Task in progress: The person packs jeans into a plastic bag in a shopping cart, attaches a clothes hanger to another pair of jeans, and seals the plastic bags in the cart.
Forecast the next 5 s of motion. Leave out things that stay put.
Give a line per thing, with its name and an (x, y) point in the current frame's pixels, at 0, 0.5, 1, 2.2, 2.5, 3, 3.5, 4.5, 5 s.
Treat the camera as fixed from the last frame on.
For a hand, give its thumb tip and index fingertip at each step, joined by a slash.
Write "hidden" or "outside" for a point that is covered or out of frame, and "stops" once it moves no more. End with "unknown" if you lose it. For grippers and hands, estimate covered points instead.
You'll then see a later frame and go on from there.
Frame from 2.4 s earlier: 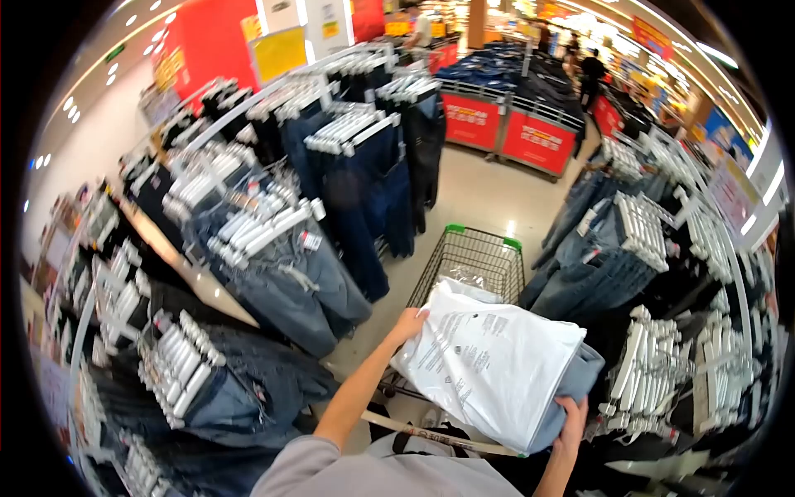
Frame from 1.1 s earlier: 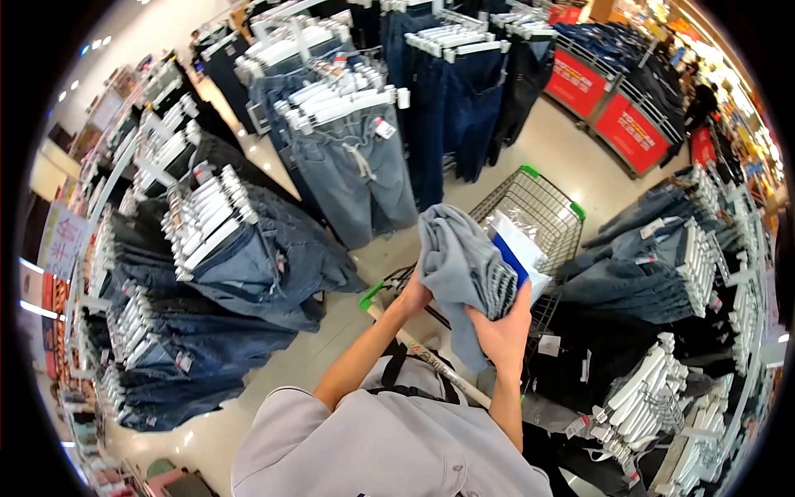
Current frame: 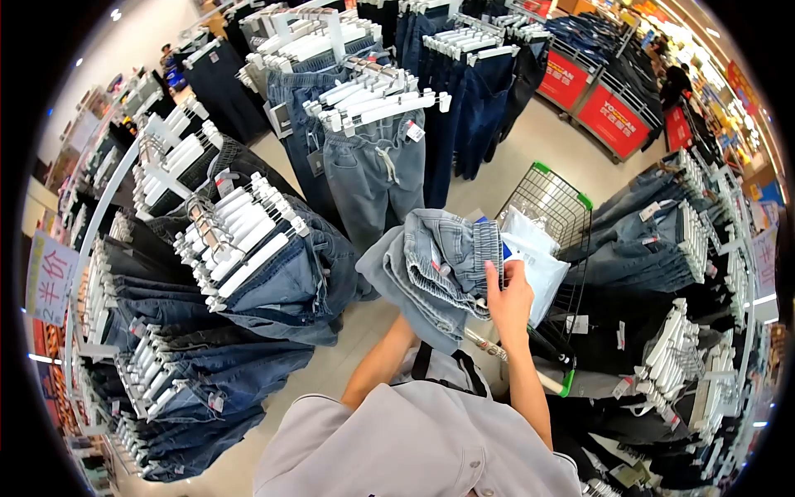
light blue drawstring jeans: (429, 273) (414, 266) (432, 213) (350, 312) (326, 337) (308, 332) (325, 300) (331, 312) (328, 315)
white clip hanger: (395, 109) (395, 109) (395, 109) (395, 109) (395, 109) (395, 109) (395, 109) (387, 95) (382, 215)
left hand: (432, 263)/(448, 263) (403, 267)/(418, 268) (334, 299)/(337, 304) (272, 309)/(257, 327) (252, 358)/(259, 361) (251, 349)/(250, 337) (258, 320)/(261, 309) (273, 329)/(274, 332) (287, 322)/(282, 327)
right hand: (489, 266)/(504, 265) (505, 219)/(503, 211) (498, 88)/(484, 68) (431, 263)/(430, 251) (400, 295)/(408, 281) (362, 300)/(373, 285) (393, 260)/(392, 253) (400, 97)/(411, 81) (400, 225)/(408, 211)

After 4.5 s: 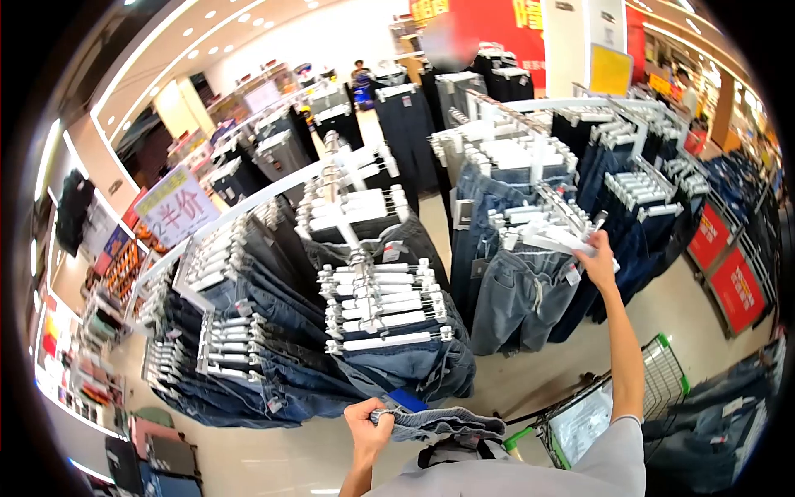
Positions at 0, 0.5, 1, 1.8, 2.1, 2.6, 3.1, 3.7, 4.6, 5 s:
light blue drawstring jeans: (441, 426) (437, 428) (413, 461) outside outside (513, 479) (519, 478) (521, 481) (500, 445) (491, 456)
white clip hanger: (565, 239) (516, 362) (474, 436) (508, 461) (519, 447) (535, 431) (531, 435) (527, 425) (537, 408) (500, 415)
left hand: (385, 413)/(384, 415) (400, 415)/(393, 416) (420, 432)/(424, 425) (493, 469)/(495, 454) (513, 459)/(514, 448) (513, 425)/(493, 428) (520, 421)/(501, 427) (541, 441)/(534, 418) (483, 411)/(486, 397) (404, 395)/(419, 383)
right hand: (577, 249)/(591, 237) (531, 381)/(544, 372) (487, 449)/(503, 443) (518, 463)/(529, 440) (522, 449)/(520, 445) (542, 434)/(545, 430) (526, 443)/(541, 438) (523, 431)/(528, 420) (543, 447)/(544, 444) (557, 450)/(559, 429)

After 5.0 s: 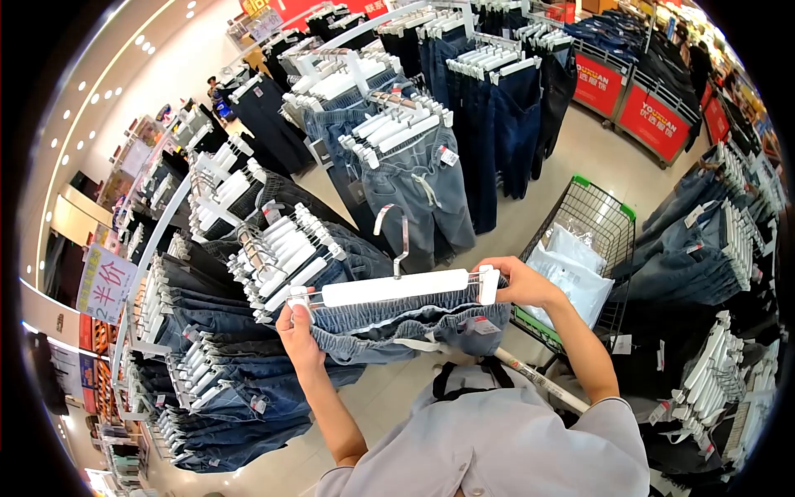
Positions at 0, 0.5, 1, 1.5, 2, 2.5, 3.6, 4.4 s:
light blue drawstring jeans: (407, 331) (377, 340) (367, 367) (353, 355) (347, 364) (345, 366) (334, 376) (326, 376)
white clip hanger: (395, 288) (340, 299) (316, 335) (313, 303) (321, 316) (326, 319) (294, 363) (270, 369)
left hand: (294, 304)/(307, 291) (242, 336)/(258, 319) (346, 330)/(338, 300) (318, 305)/(316, 286) (329, 319)/(327, 301) (328, 317)/(331, 291) (326, 343)/(319, 327) (313, 349)/(283, 330)
right hand: (480, 300)/(470, 278) (428, 294)/(428, 279) (326, 335)/(337, 318) (349, 318)/(347, 294) (363, 324)/(361, 311) (361, 323)/(361, 314) (346, 333)/(340, 334) (300, 350)/(296, 333)

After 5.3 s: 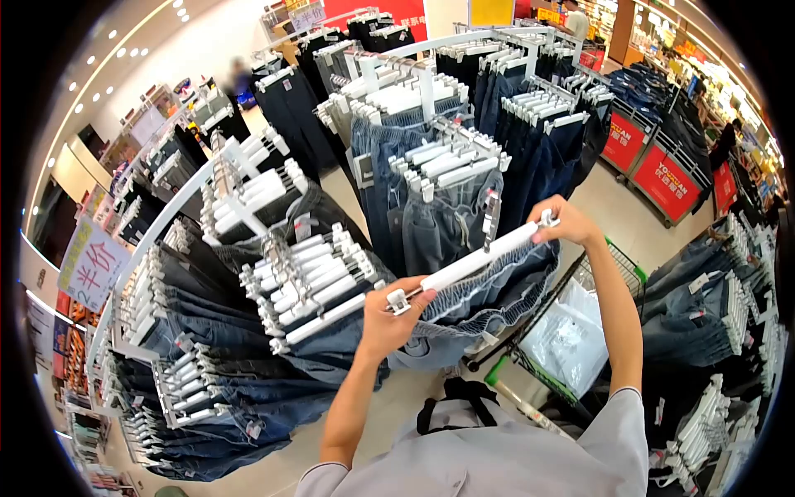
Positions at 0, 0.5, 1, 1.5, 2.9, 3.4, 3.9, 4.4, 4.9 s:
light blue drawstring jeans: (478, 304) (483, 300) (488, 295) (487, 245) (464, 236) stops
white clip hanger: (478, 257) (487, 244) (488, 226) (492, 178) (454, 177) (462, 169) stops
white clip hanger: (467, 171) (461, 173) (482, 171) (587, 195) (450, 116) (505, 272) (486, 365) (499, 346) (490, 191)
left hand: (431, 292)/(429, 280) (449, 264)/(447, 257) (454, 243)/(453, 237) (463, 184)/(461, 186) (442, 183)/(435, 186) (477, 231)/(475, 218) (476, 329)/(469, 347) (473, 311)/(469, 327) (460, 187)/(462, 197)
right hand: (534, 243)/(529, 231) (482, 174)/(479, 156) (505, 172)/(503, 165) (601, 210)/(603, 210) (462, 138)/(476, 136) (513, 290)/(523, 293) (491, 385)/(504, 387) (522, 378)/(535, 368) (564, 392)/(572, 380)

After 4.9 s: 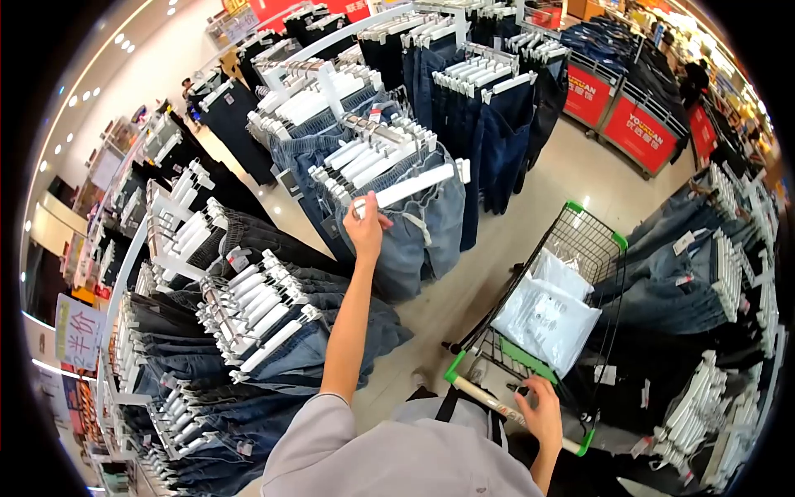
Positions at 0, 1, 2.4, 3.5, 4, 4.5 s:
white clip hanger: (412, 185) (398, 170) stops
white plastic bag with folded jeans: (562, 276) (562, 276) (584, 297) (586, 343) (557, 385) (560, 393)
left hand: (369, 193)/(376, 202) (443, 362)/(435, 360) (581, 277)/(578, 273) (571, 362)/(575, 358) (522, 373)/(527, 369) (535, 370)/(543, 367)
right hand: (518, 398)/(528, 384) (579, 305)/(584, 297) (572, 349)/(571, 350) (602, 357)/(611, 336) (580, 405)/(581, 397) (582, 403)/(583, 398)

